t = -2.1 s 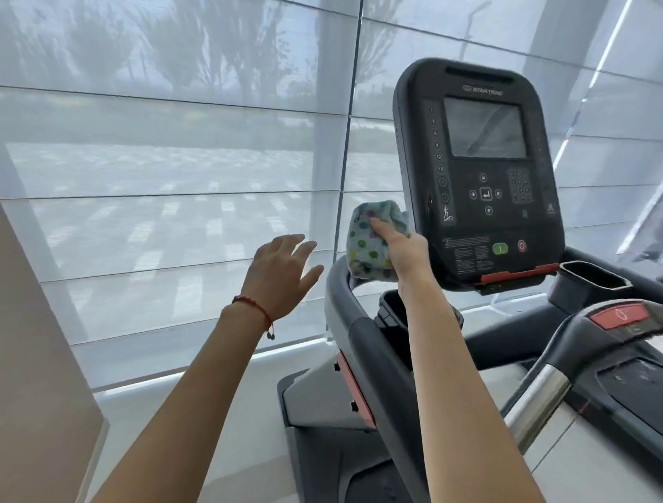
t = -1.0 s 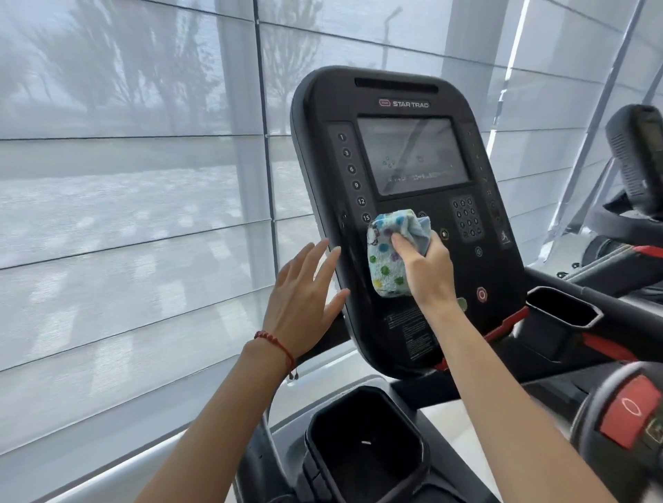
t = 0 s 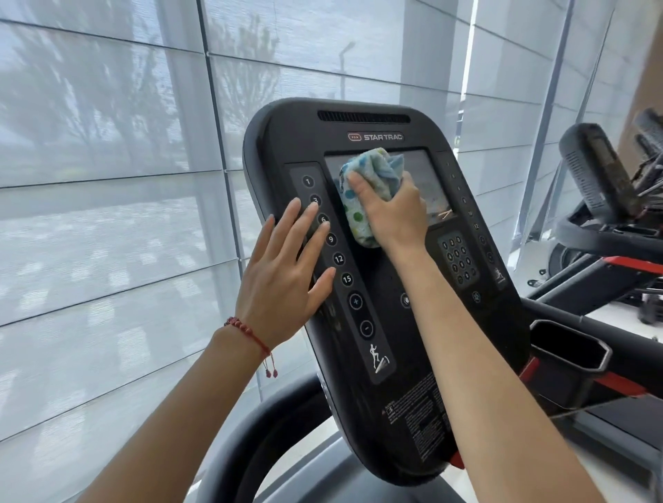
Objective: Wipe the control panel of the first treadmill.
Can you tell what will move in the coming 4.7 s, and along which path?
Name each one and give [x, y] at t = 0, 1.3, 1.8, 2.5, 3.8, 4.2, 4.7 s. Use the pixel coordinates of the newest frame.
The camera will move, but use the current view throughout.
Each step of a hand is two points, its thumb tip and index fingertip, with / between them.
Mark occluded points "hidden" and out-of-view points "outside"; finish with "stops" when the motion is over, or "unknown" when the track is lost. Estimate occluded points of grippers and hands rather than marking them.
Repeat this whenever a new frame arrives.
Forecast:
light blue polka-dot towel: [370, 194] [402, 171] [399, 185] [433, 192] [320, 201] [371, 310] [440, 241]
left hand: [330, 259]/[320, 221] [334, 246]/[325, 218] [335, 247]/[323, 216] [335, 246]/[323, 218] [303, 277]/[281, 231] [333, 302]/[318, 256] [351, 316]/[337, 272]
right hand: [350, 171]/[375, 179] [391, 151]/[397, 163] [391, 165]/[399, 175] [424, 172]/[431, 182] [304, 184]/[324, 190] [357, 293]/[370, 288] [434, 219]/[442, 228]

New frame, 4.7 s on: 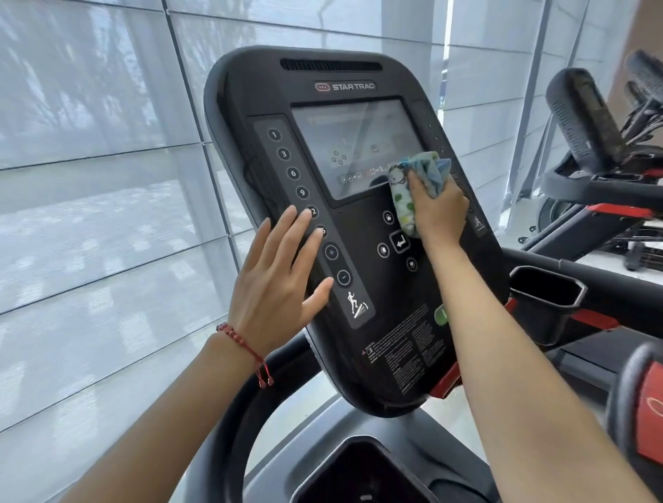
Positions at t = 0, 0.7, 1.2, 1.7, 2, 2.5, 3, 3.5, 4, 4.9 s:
light blue polka-dot towel: [416, 191] [416, 217] [367, 299] [394, 315] [404, 317] [494, 263] [425, 239] [435, 216] [463, 205] [440, 125]
left hand: [328, 266]/[312, 226] [319, 276]/[302, 235] [336, 297]/[325, 256] [338, 295]/[325, 256] [343, 293]/[330, 256] [340, 284]/[327, 250] [341, 283]/[330, 248] [340, 281]/[332, 248] [337, 270]/[325, 240] [317, 233]/[313, 206]
right hand: [409, 168]/[418, 178] [409, 196]/[415, 207] [363, 285]/[374, 277] [383, 299]/[395, 299] [401, 298]/[410, 306] [497, 242]/[503, 253] [422, 220]/[425, 226] [428, 197]/[433, 202] [461, 183]/[463, 194] [443, 105]/[452, 122]

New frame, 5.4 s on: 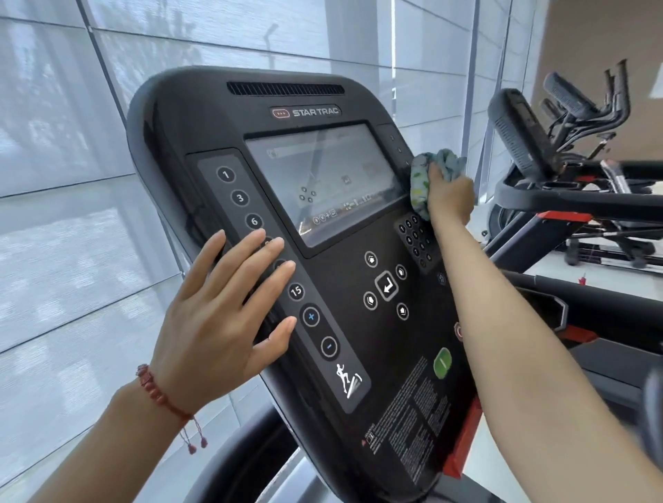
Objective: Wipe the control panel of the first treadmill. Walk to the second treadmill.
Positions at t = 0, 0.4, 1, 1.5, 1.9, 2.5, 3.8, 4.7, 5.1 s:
light blue polka-dot towel: [433, 181] [462, 238] [407, 287] [369, 386] outside hidden hidden hidden hidden
left hand: [290, 296]/[281, 257] [289, 297]/[279, 259] [288, 336]/[259, 287] [256, 492]/[216, 415] outside unknown
right hand: [434, 160]/[439, 181] [460, 216]/[462, 235] [395, 261]/[399, 270] [350, 348]/[361, 360] outside unknown

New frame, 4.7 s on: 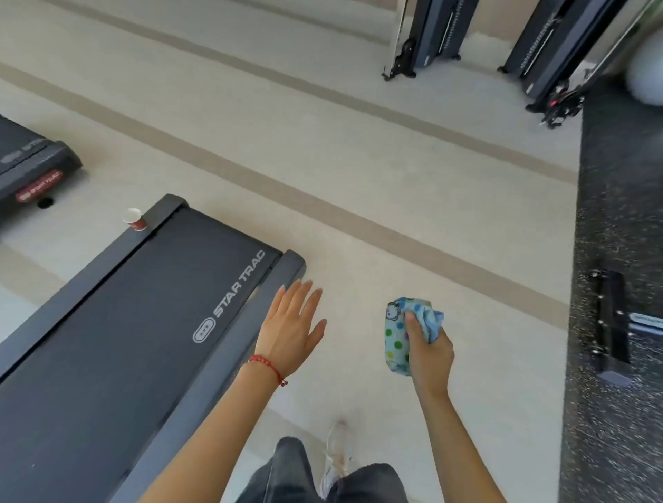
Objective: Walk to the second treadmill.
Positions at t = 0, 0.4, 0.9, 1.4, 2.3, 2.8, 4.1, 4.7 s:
light blue polka-dot towel: [409, 333] [434, 253] [429, 143] [440, 73] [336, 16] outside outside outside
left hand: [325, 311]/[314, 299] [372, 222]/[358, 224] [381, 121]/[369, 132] [395, 67]/[382, 81] [306, 14]/[297, 34] outside/[247, 16] outside/[80, 0] outside/[37, 26]
right hand: [410, 312]/[409, 316] [437, 234]/[432, 244] [432, 128]/[428, 134] [440, 61]/[437, 66] [328, 9]/[330, 12] outside outside outside

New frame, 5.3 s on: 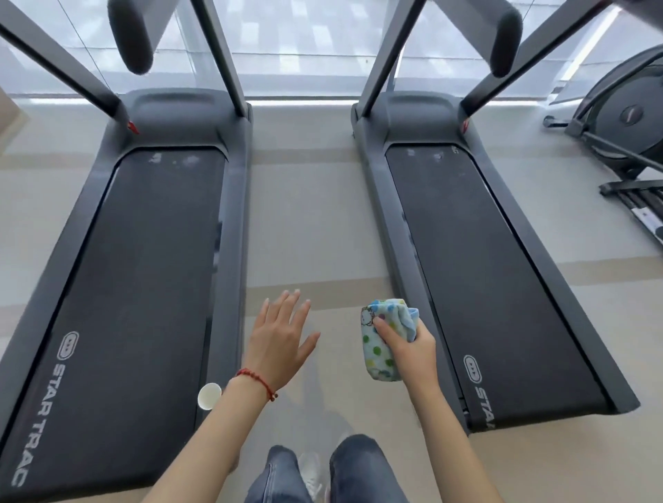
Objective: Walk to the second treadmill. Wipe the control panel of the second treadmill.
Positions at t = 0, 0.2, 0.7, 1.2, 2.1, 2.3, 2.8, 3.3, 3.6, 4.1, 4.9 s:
light blue polka-dot towel: [386, 338] [385, 276] [392, 145] [371, 56] outside outside outside outside outside outside outside
left hand: [318, 320]/[303, 314] [327, 259]/[311, 263] [343, 149]/[330, 147] [336, 60]/[327, 60] outside outside outside outside outside outside outside
right hand: [375, 320]/[383, 319] [375, 262]/[382, 262] [382, 133]/[387, 136] [364, 46]/[370, 48] outside outside outside outside outside outside outside

